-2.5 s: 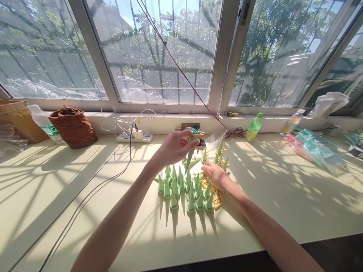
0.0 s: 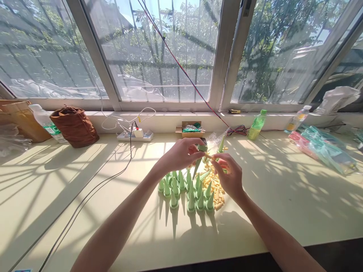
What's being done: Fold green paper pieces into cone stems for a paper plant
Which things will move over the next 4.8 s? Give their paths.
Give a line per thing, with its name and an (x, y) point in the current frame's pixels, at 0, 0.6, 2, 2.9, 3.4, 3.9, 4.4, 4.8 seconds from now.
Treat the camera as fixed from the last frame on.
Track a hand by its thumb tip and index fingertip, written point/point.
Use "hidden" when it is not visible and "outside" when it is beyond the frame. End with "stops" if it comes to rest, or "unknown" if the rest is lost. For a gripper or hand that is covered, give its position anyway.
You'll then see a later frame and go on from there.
left hand: (207, 154)/(206, 152) (207, 155)/(203, 156) (207, 160)/(204, 161) stops
right hand: (214, 162)/(213, 159) (213, 163)/(212, 160) (212, 162)/(211, 164) (216, 160)/(213, 168) (212, 162)/(212, 165) (211, 163)/(211, 160) (210, 163)/(211, 158) (212, 162)/(210, 165)

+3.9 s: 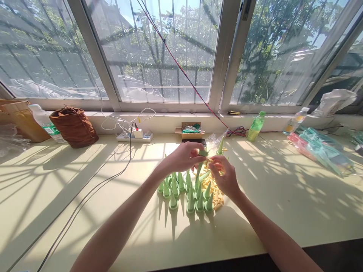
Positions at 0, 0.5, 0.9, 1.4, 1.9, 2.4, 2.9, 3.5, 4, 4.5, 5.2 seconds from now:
left hand: (206, 159)/(203, 160) (206, 159)/(203, 160) (207, 161)/(203, 162) (207, 160)/(203, 161) (207, 159)/(203, 160) (208, 162)/(204, 162) (208, 167)/(205, 159) stops
right hand: (210, 165)/(211, 161) (210, 165)/(210, 159) (212, 163)/(209, 166) (211, 163)/(210, 167) (210, 165)/(210, 163) (213, 163)/(211, 173) (211, 165)/(210, 167) (210, 165)/(210, 165) (211, 165)/(210, 170) (210, 166)/(209, 169) (213, 165)/(212, 174)

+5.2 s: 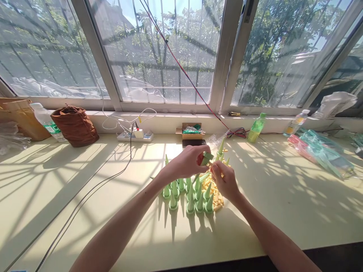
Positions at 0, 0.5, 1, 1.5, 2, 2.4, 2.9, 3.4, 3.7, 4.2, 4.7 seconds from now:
green paper cone: (205, 159) (201, 156) (212, 163) (211, 159) (207, 161) (202, 158) (198, 163) (202, 163) (202, 162) hidden hidden
left hand: (208, 168)/(208, 162) (207, 147)/(199, 152) (208, 155)/(200, 157) (181, 142)/(179, 148) (163, 165)/(167, 175) (168, 167)/(164, 180) (167, 168)/(164, 183) (168, 169)/(162, 184) stops
right hand: (213, 166)/(213, 175) (208, 170)/(212, 163) (215, 170)/(214, 166) (218, 163)/(215, 162) (215, 162)/(214, 161) (202, 149)/(203, 152) (200, 156)/(198, 159) (206, 157)/(203, 158) (199, 151)/(199, 150) (180, 161)/(183, 154) (180, 160)/(181, 156)

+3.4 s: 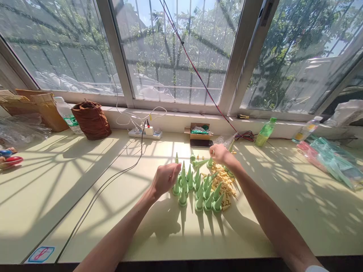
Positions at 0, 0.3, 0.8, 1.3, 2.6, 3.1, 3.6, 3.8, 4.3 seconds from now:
green paper cone: (193, 159) (193, 159) (193, 158) (194, 157) (204, 154) (208, 155) (200, 192) (194, 215) (192, 236)
green paper cone: hidden hidden hidden hidden hidden hidden (219, 205) (217, 244) (218, 271)
left hand: (180, 166)/(174, 180) (180, 167)/(174, 180) (180, 167)/(175, 180) (181, 168)/(175, 181) (166, 153)/(178, 155) (169, 155)/(179, 163) (170, 156)/(175, 165) (168, 154)/(177, 164) (170, 155)/(179, 166)
right hand: (214, 157)/(211, 158) (208, 151)/(208, 149) (188, 159)/(191, 153) (189, 158)/(189, 155) (211, 167)/(204, 163) (218, 164)/(208, 163) (207, 201)/(205, 188) (202, 225)/(194, 213) (214, 248)/(199, 243)

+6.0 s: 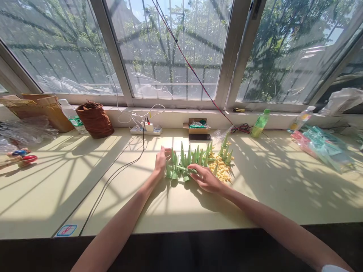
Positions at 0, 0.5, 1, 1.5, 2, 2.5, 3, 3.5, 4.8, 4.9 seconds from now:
green paper cone: (186, 169) (205, 163) (195, 156) (199, 158) (200, 159) stops
green paper cone: hidden (202, 172) (216, 174) (236, 157) (236, 162) stops
left hand: (164, 146)/(173, 152) (189, 161)/(187, 167) (203, 161)/(200, 164) (205, 165)/(201, 168) (207, 166)/(200, 170) (207, 167)/(203, 170) (205, 166)/(203, 163) (206, 166)/(204, 163) (207, 167)/(205, 166) (206, 168)/(205, 166)
right hand: (191, 175)/(187, 170) (208, 174)/(210, 164) (216, 165)/(217, 159) (240, 148)/(238, 150) (234, 153)/(237, 153) (210, 162)/(213, 166) (212, 171)/(211, 170) (214, 166)/(208, 161) (210, 162)/(212, 164) (210, 162)/(212, 164)

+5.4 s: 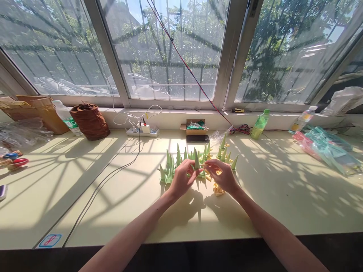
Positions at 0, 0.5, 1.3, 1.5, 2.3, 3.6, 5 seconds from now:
left hand: (200, 170)/(199, 169) (201, 170)/(199, 171) (199, 169)/(198, 169) (199, 170)/(199, 170) (202, 171)/(201, 166) (201, 171)/(199, 160) (202, 171)/(201, 164)
right hand: (206, 168)/(205, 166) (205, 167)/(205, 168) (204, 168)/(205, 170) (203, 169)/(205, 169) (206, 165)/(210, 175) (209, 163)/(213, 174) (209, 163)/(213, 172)

